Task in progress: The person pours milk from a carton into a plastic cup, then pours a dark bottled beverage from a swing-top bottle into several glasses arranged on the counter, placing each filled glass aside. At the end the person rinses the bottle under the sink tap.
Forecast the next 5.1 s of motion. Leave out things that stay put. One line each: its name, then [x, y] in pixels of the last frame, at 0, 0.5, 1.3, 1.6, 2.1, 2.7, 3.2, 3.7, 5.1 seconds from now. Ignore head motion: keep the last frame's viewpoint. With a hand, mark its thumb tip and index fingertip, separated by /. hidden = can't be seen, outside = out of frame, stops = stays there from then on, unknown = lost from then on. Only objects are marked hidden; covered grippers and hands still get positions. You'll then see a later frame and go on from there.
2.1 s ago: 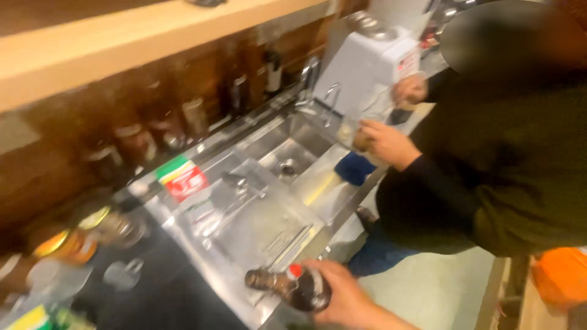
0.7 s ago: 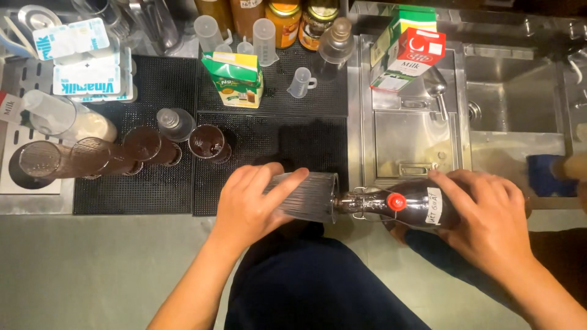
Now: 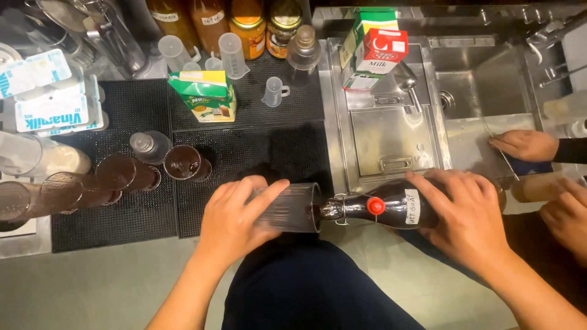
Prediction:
dark swing-top bottle with white label: [402, 204] [414, 208] [406, 212] [405, 216] [406, 216] [404, 211] [397, 207] [402, 209] [335, 178]
ribbed drinking glass: [286, 207] [301, 221] [297, 249] [299, 252] [302, 254] [294, 252] [287, 253] [288, 241] [268, 168]
left hand: [274, 230]/[285, 183] [295, 254]/[298, 200] [285, 242]/[308, 240] [288, 234]/[310, 226] [295, 247]/[317, 225] [288, 220]/[316, 249] [286, 221]/[317, 250] [279, 247]/[305, 219] [287, 184]/[260, 152]
right hand: [426, 229]/[411, 174] [435, 234]/[422, 178] [427, 238]/[413, 183] [428, 238]/[411, 185] [428, 240]/[412, 188] [424, 237]/[408, 184] [425, 230]/[401, 177] [428, 234]/[406, 180] [326, 208]/[331, 164]

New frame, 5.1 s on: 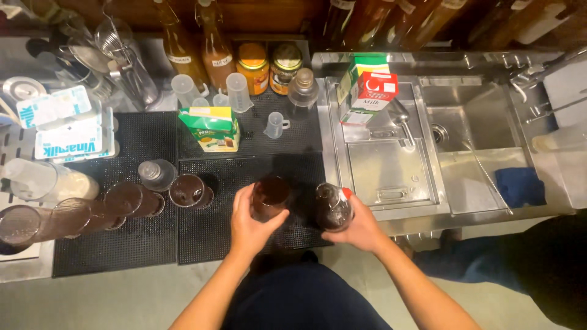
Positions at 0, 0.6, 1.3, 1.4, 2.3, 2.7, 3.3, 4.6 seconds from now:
dark swing-top bottle with white label: [333, 209] [325, 201] [332, 202] [333, 200] [361, 189] [358, 192] [357, 198] outside
ribbed drinking glass: [269, 199] [256, 191] stops
left hand: [287, 214]/[262, 183] [275, 199]/[243, 182] [338, 215]/[325, 177] [340, 215]/[332, 179] [359, 204]/[352, 174] [357, 206]/[353, 179] [362, 218]/[342, 177] outside
right hand: [324, 238]/[329, 195] [312, 225]/[324, 184] [358, 199]/[352, 190] [361, 196]/[358, 186] [377, 191]/[394, 172] [357, 189]/[383, 160] [358, 190]/[374, 175] outside

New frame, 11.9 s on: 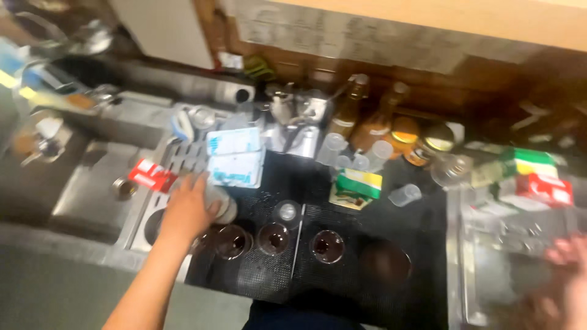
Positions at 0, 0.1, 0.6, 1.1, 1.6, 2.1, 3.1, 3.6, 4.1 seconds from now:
small translucent plastic measuring cup: [194, 191] [200, 197] [187, 205] [144, 224] [173, 202] [175, 197] hidden hidden hidden
clear plastic shaker cup of milk: [216, 205] [216, 205] [216, 205] [216, 205] [216, 205] [216, 205] hidden hidden [280, 303]
left hand: [218, 207]/[205, 176] [214, 205]/[210, 176] [181, 210]/[183, 201] [156, 236]/[151, 219] [186, 212]/[179, 201] [163, 216]/[151, 212] unknown

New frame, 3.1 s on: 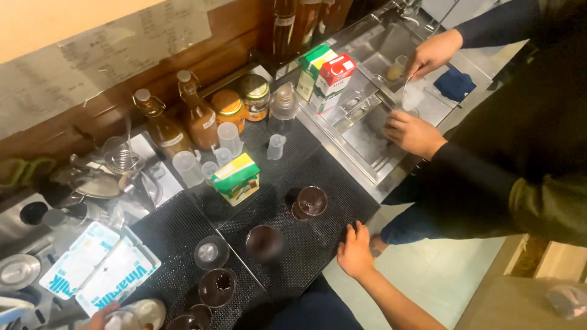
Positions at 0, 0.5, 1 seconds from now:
right hand: [342, 246]/[351, 226] [341, 245]/[350, 225] [343, 220]/[346, 212]

